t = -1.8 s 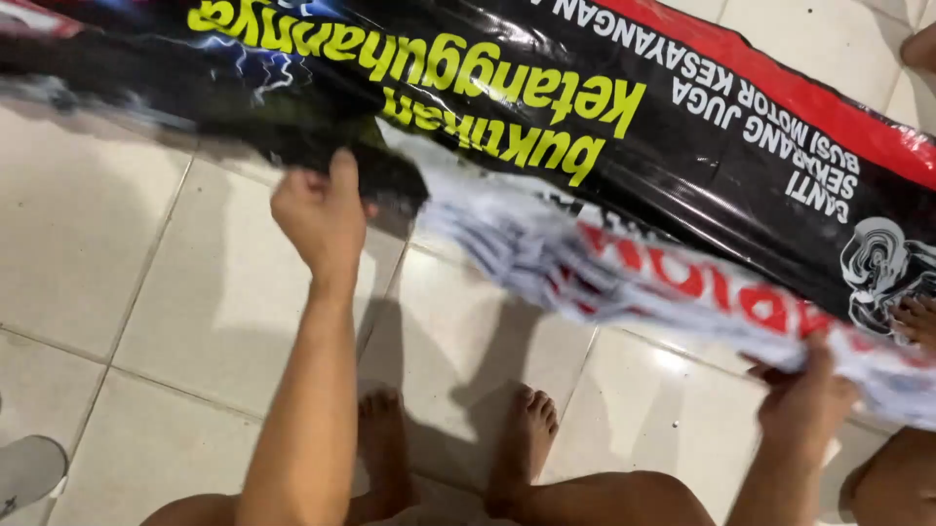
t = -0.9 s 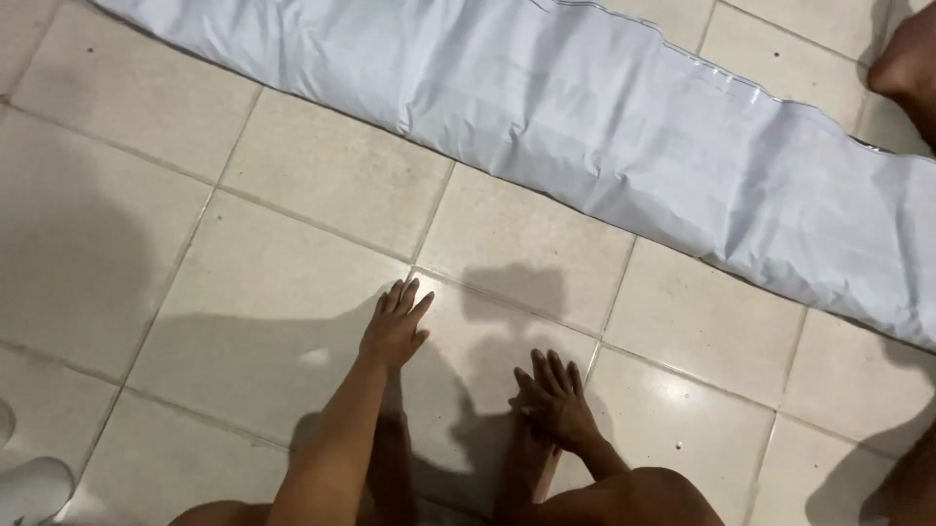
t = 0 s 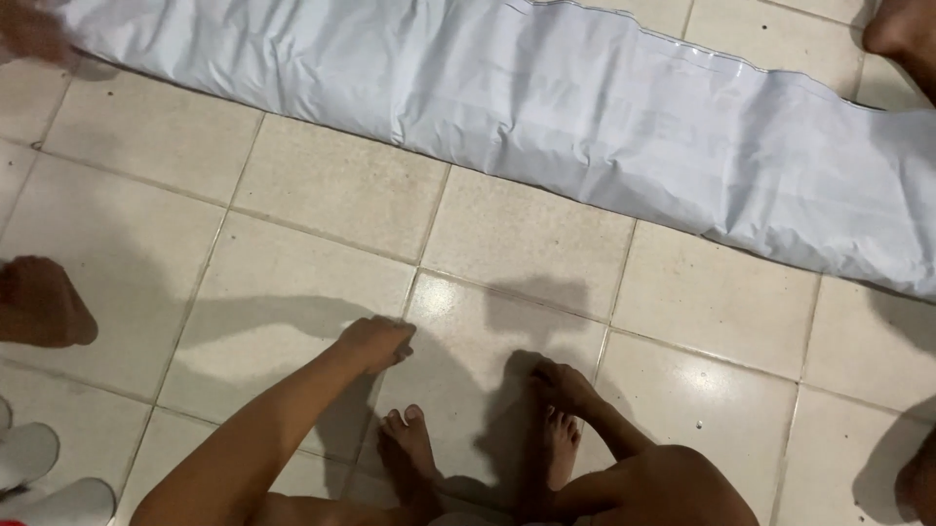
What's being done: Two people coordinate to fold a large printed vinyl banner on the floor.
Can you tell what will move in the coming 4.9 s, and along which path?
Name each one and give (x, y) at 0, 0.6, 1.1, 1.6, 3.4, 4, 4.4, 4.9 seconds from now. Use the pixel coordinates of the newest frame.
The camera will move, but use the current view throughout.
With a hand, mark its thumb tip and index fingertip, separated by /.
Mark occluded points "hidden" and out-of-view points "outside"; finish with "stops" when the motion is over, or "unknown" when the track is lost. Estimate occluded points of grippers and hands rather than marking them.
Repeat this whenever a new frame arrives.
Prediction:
large printed vinyl banner: (512, 95) (512, 95) (512, 95) (515, 97) (431, 133) (446, 156) (451, 174) (433, 169)
left hand: (404, 354)/(408, 338) (430, 326)/(430, 308) (415, 330)/(419, 312) (447, 308)/(449, 291) (390, 308)/(409, 325) (230, 179)/(236, 206) (208, 217)/(231, 246) (158, 214)/(166, 238)
right hand: (530, 383)/(529, 374) (533, 380)/(532, 374) (531, 365)/(527, 360) (648, 91)/(673, 76) outside (475, 360)/(464, 324) (479, 371)/(462, 332) (484, 378)/(471, 340)

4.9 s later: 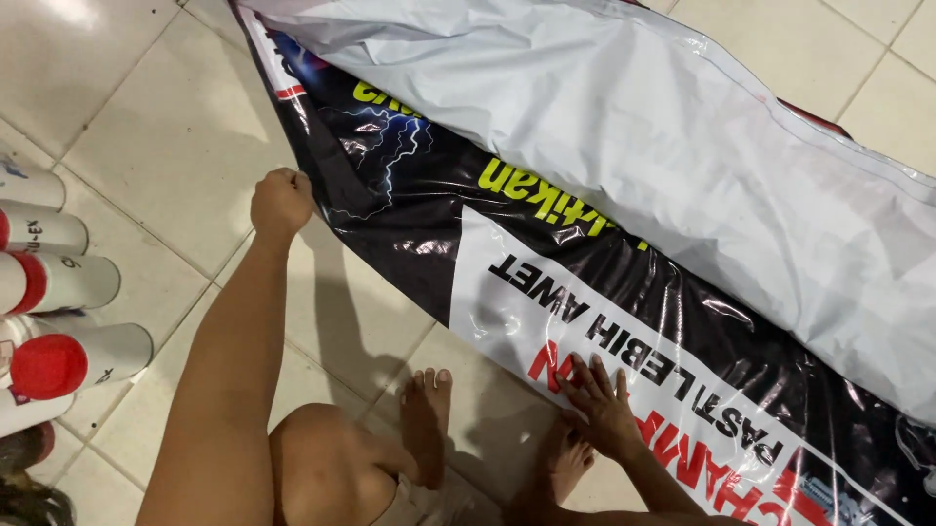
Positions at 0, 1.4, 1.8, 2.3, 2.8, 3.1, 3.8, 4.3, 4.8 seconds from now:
large printed vinyl banner: (570, 205) (633, 198) (623, 208) (645, 209) (597, 192) (592, 185) (570, 182) (559, 183) (565, 190)
left hand: (301, 176)/(300, 202) (309, 224)/(304, 248) (342, 235)/(333, 243) (661, 178)/(638, 205) (616, 169)/(609, 193) (611, 168)/(603, 191) (526, 235)/(538, 266) (482, 303)/(485, 338) (506, 301)/(482, 315)
right hand: (563, 414)/(556, 374) outside (805, 352)/(801, 328) (699, 299)/(694, 293) (623, 142)/(630, 128) (635, 128)/(640, 127) (669, 21)/(676, 49) (683, 32)/(678, 53) (534, 343)/(530, 296)

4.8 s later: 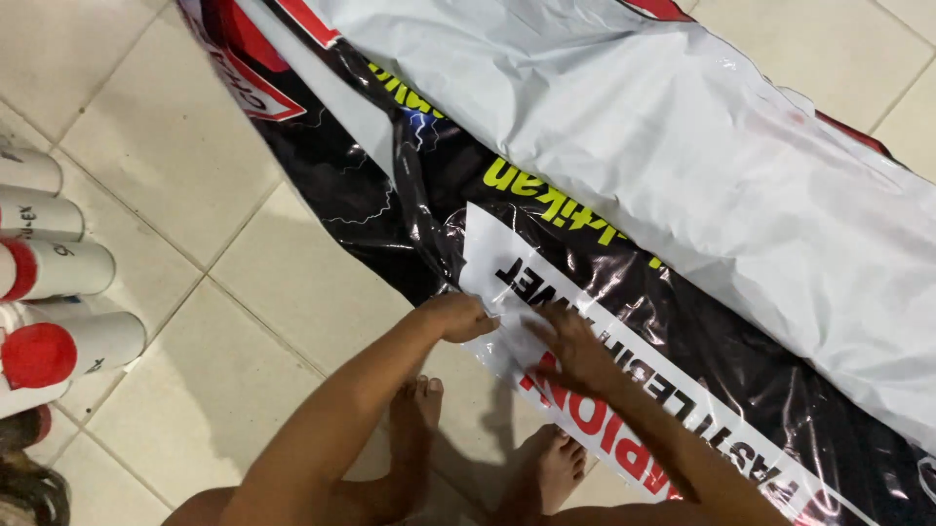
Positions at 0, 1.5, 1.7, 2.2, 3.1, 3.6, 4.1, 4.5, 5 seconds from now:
large printed vinyl banner: (570, 205) (591, 227) (600, 228) (648, 255) (650, 238) (629, 224) (608, 219) (593, 211) (601, 221)
left hand: (499, 321)/(474, 333) (398, 322)/(401, 321) (420, 347)/(410, 349) (481, 319)/(488, 297) (474, 339)/(483, 313) (611, 181)/(544, 146) (400, 98)/(403, 117) (339, 186)/(346, 204) (349, 255)/(334, 277)
right hand: (527, 367)/(526, 316) (584, 466)/(561, 423) (600, 437)/(594, 402) (627, 398)/(625, 375) (685, 378)/(683, 355) (628, 274)/(650, 247) (589, 390)/(574, 368) (560, 398)/(550, 371) (585, 463)/(550, 428)

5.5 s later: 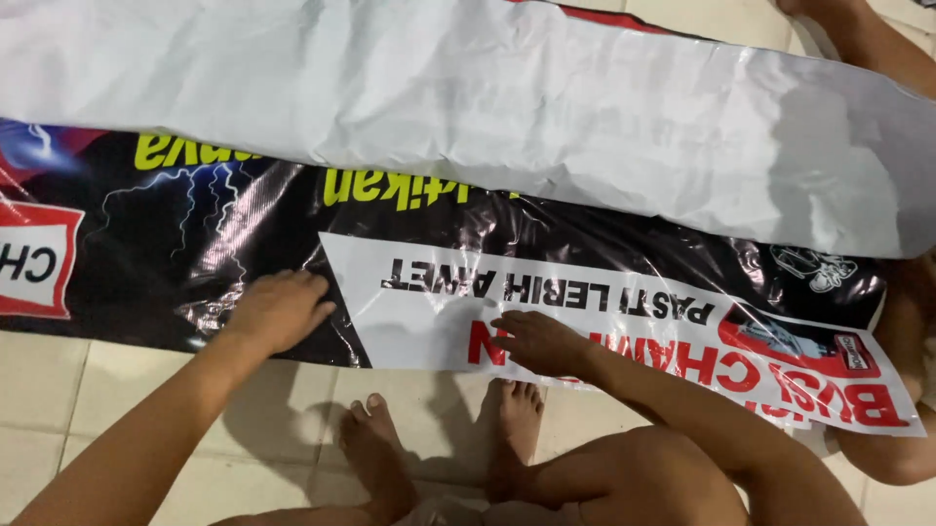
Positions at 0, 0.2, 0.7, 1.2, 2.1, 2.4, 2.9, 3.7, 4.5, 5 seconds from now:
large printed vinyl banner: (446, 190) (450, 187) (441, 181) (402, 182) (400, 193) (405, 185) (411, 185) (430, 188) (390, 190) (395, 192)
left hand: (326, 306)/(319, 295) (381, 313)/(382, 292) (369, 323)/(370, 296) (316, 181)/(285, 170) (198, 331)/(205, 350) (187, 319)/(198, 347) (219, 344)/(217, 366) (337, 299)/(327, 276) (142, 235)/(145, 232) (175, 298)/(108, 312)
right hand: (512, 356)/(492, 341) (486, 341)/(472, 320) (556, 190)/(563, 122) (522, 257)/(493, 233) (552, 366)/(507, 344) (552, 364)/(501, 349) (550, 363)/(500, 353) (528, 375)/(504, 354) (526, 377)/(499, 354) (529, 378)/(503, 365)

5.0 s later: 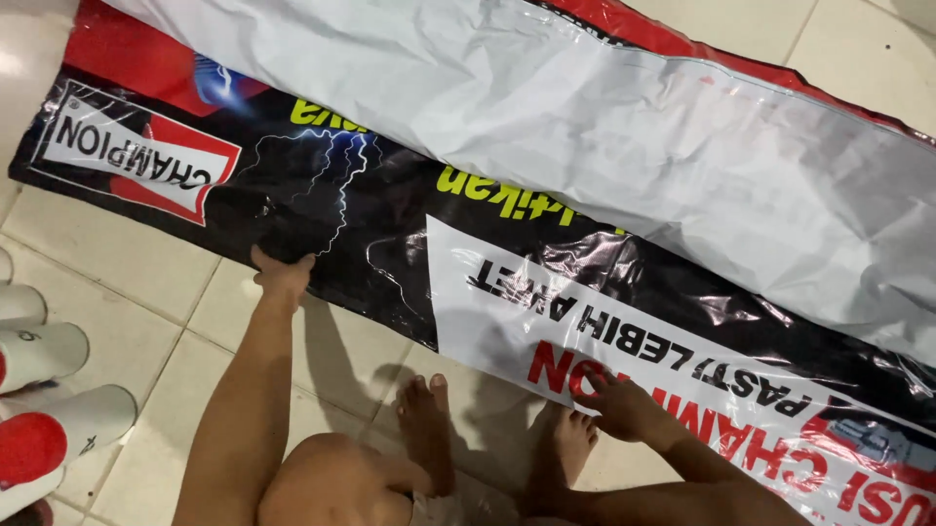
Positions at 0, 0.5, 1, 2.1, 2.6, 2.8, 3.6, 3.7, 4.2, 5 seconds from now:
large printed vinyl banner: (519, 205) (535, 205) (538, 198) (520, 200) (527, 199) (544, 202) (552, 208) (550, 209) (541, 205) (518, 188)
left hand: (306, 251)/(250, 247) (380, 217)/(358, 167) (418, 198)/(411, 141) (411, 270)/(417, 270) (406, 321)/(408, 298) (436, 298)/(454, 270) (448, 325)/(464, 287) (447, 324)/(464, 288) (437, 325)/(457, 291) (398, 63)/outside
right hand: (596, 418)/(571, 395) (591, 408)/(575, 384) (860, 232)/outside (572, 397)/(524, 354) (559, 384)/(539, 351) (553, 383)/(545, 343) (584, 378)/(573, 346) (583, 377)/(574, 346) (586, 379)/(576, 350) (578, 365)/(570, 336)

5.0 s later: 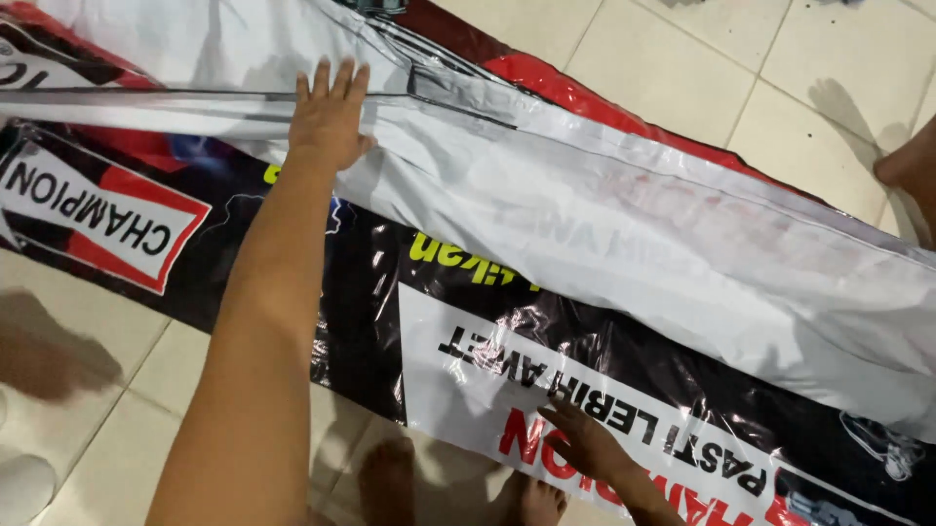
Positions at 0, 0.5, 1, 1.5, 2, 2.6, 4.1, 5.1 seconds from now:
large printed vinyl banner: (490, 263) (497, 276) (513, 286) (512, 271) (495, 270) (493, 265) (500, 276) (516, 279)
left hand: (376, 144)/(367, 72) (314, 284)/(326, 286) (315, 373)/(342, 347) (361, 393)/(363, 355) (416, 420)/(445, 377) (420, 394)/(432, 371) (302, 323)/(308, 316) (428, 390)/(447, 366)
right hand: (548, 441)/(540, 409) (559, 424)/(547, 394) (593, 415)/(597, 362) (570, 495)/(553, 450) (549, 461)/(541, 416) (545, 446)/(542, 413) (568, 431)/(560, 409) (551, 447)/(547, 408)

